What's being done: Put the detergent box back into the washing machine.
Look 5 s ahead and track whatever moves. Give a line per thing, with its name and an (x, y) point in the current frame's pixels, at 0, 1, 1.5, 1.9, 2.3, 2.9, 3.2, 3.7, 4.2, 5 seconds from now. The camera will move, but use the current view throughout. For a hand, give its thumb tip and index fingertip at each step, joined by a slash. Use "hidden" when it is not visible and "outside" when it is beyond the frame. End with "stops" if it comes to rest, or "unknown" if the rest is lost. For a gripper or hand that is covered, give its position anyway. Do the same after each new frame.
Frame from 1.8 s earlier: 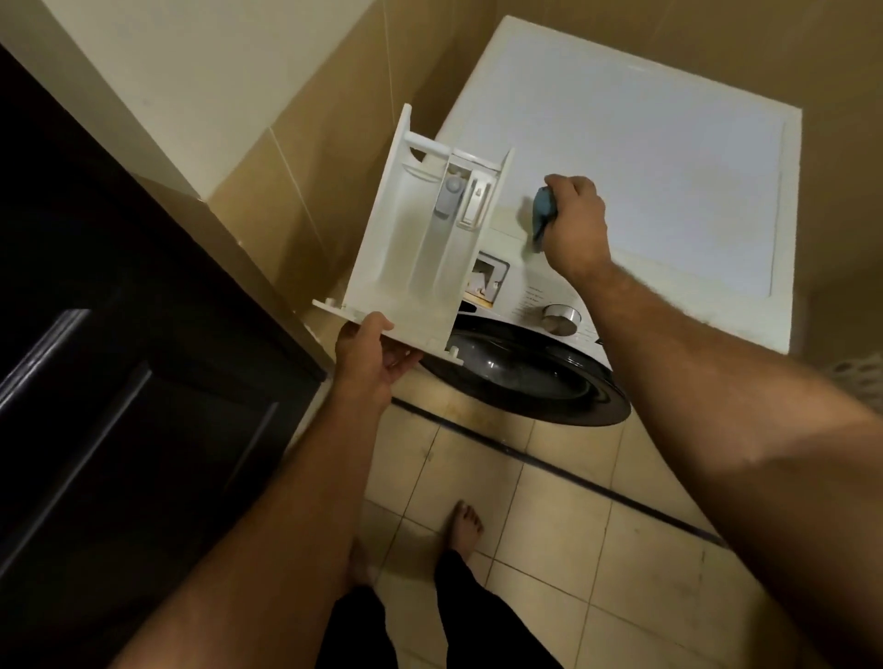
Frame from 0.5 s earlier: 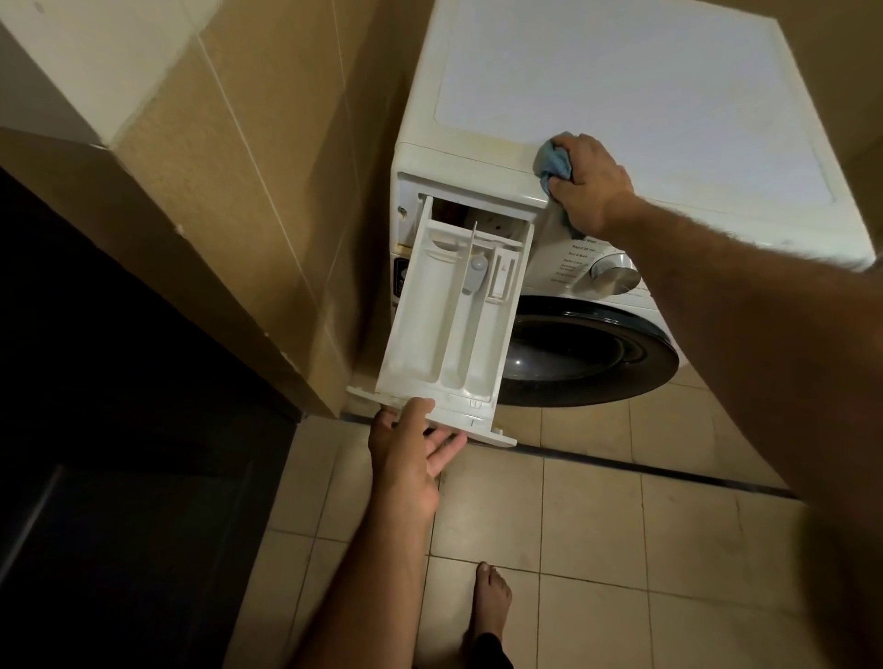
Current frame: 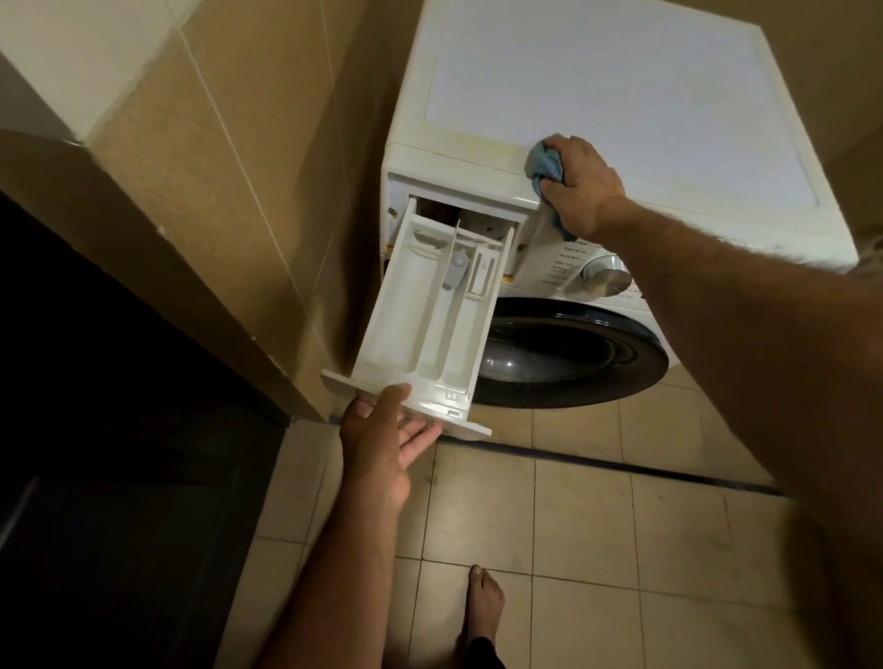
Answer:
white detergent drawer: (429, 317) (442, 304) (457, 288) (460, 279) (459, 250) (460, 223) (458, 223) (458, 261) (455, 290) (459, 276)
left hand: (416, 392)/(397, 375) (434, 351)/(414, 354) (419, 317)/(434, 325) (424, 289)/(436, 304) (430, 229)/(439, 265) (428, 188)/(450, 222) (389, 236)/(447, 227) (379, 286)/(442, 268) (364, 349)/(430, 328) (453, 302)/(468, 315)
right hand: (544, 180)/(543, 149) (544, 180)/(544, 147) (545, 182)/(544, 150) (536, 169)/(543, 153) (543, 154)/(545, 146) (539, 157)/(547, 140) (535, 158)/(546, 141) (530, 162)/(545, 141) (525, 164)/(543, 149) (524, 170)/(547, 144)

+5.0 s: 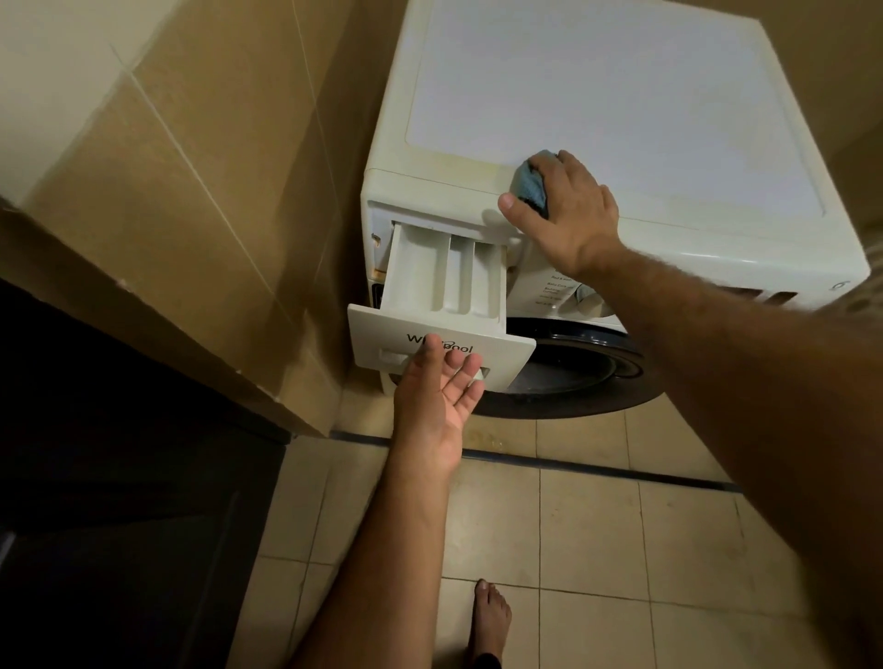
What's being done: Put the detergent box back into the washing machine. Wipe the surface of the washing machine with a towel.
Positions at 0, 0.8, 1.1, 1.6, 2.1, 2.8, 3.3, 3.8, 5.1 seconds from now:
white detergent drawer: (443, 309) (429, 246) (411, 250) stops
blue cloth: (533, 186) (534, 178) (532, 184) (527, 232) (544, 205) (538, 153) (605, 191) (625, 200) (476, 167)
left hand: (438, 336)/(455, 347) (448, 230)/(469, 253) (453, 233)/(472, 249) (515, 233)/(531, 261) (515, 179)/(519, 168) (471, 141)/(504, 118) (566, 173)/(561, 185) (627, 175)/(563, 207) (492, 178)/(436, 210)
right hand: (508, 196)/(534, 163) (514, 197)/(532, 161) (516, 214)/(531, 163) (552, 259)/(501, 232) (589, 234)/(577, 149) (578, 71)/(539, 152) (612, 150)/(592, 137) (617, 134)/(592, 130) (463, 234)/(413, 171)

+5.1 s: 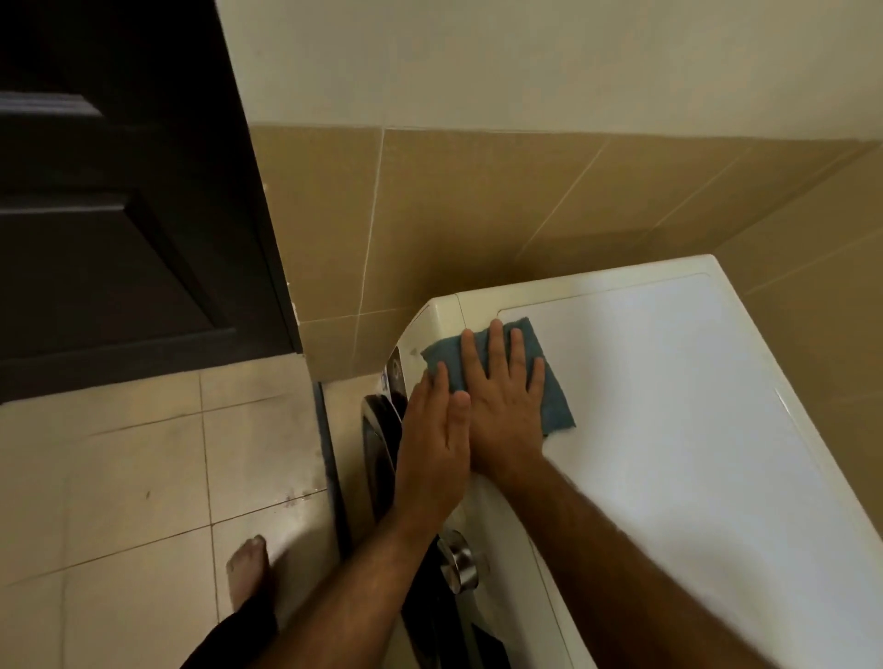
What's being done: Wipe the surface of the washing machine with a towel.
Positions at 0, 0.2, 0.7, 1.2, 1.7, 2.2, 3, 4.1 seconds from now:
blue cloth: (499, 375) (490, 351) (469, 366) (464, 425) (450, 333) (438, 363) (423, 366) (431, 449)
left hand: (463, 386)/(441, 359) (444, 359)/(425, 329) (409, 384)/(421, 362) (398, 454)/(411, 414) (405, 431)/(414, 396) (412, 453)/(415, 418) (349, 455)/(404, 421) (339, 457)/(389, 423)
right hand: (432, 391)/(470, 326) (429, 357)/(463, 303) (422, 380)/(442, 320) (429, 432)/(448, 362) (412, 350)/(418, 293) (423, 390)/(424, 341) (392, 422)/(391, 379) (409, 507)/(427, 494)

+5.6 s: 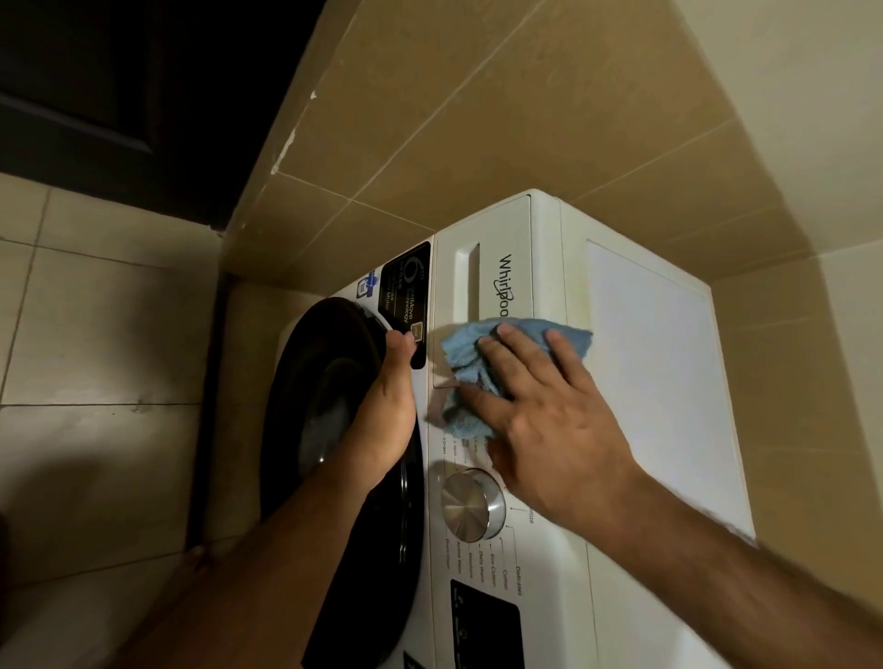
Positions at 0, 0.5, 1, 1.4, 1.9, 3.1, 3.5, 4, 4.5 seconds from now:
blue cloth: (504, 366) (533, 232) (559, 275) (557, 251) (544, 358) (516, 555) (500, 496) (501, 533) (538, 582)
left hand: (402, 334)/(425, 331) (452, 290)/(464, 287) (637, 314)/(580, 257) (592, 277)/(549, 240) (546, 413)/(505, 391) (331, 510)/(383, 494) (342, 562)/(388, 518) (339, 572)/(390, 520) (355, 549)/(399, 529)
right hand: (491, 440)/(474, 393) (523, 243)/(570, 191) (508, 296)/(564, 226) (519, 241)/(566, 201) (466, 399)/(493, 329) (461, 653)/(457, 640) (449, 527)/(429, 471) (498, 572)/(484, 508) (489, 641)/(496, 546)

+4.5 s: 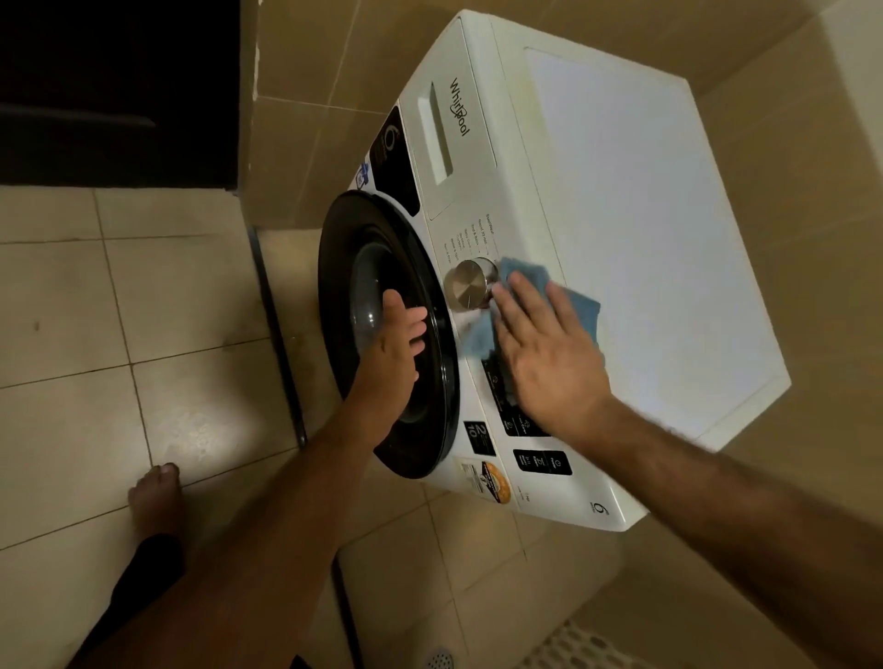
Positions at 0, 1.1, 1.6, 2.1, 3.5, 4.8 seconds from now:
blue cloth: (531, 310) hidden hidden (593, 456) (598, 459) (419, 133)

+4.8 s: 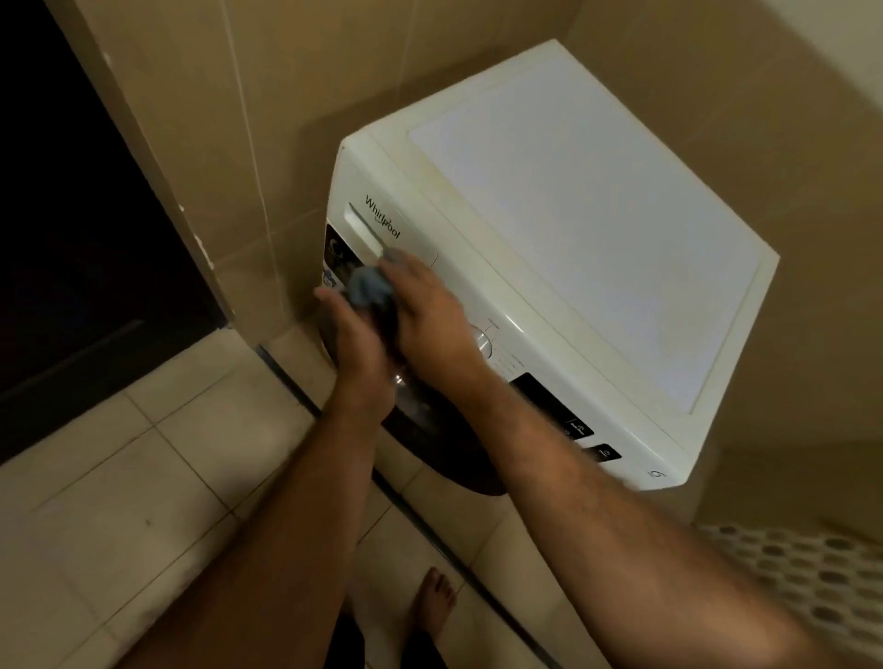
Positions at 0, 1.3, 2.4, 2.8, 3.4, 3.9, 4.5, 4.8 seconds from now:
blue cloth: (370, 290) (695, 439) (686, 404) (613, 360) (689, 384) (715, 365) (710, 354) (718, 359)
left hand: (326, 289)/(393, 276) (639, 442)/(644, 465) (705, 399)/(630, 381) (736, 434)/(656, 428) (747, 434)/(692, 419) (781, 404)/(696, 384) (781, 364)/(684, 364) (789, 374)/(694, 373)
right hand: (386, 296)/(380, 258) (714, 397)/(711, 362) (678, 456)/(641, 404) (613, 403)/(583, 342) (690, 408)/(655, 364) (689, 408)/(664, 350) (700, 407)/(671, 358) (713, 405)/(681, 366)

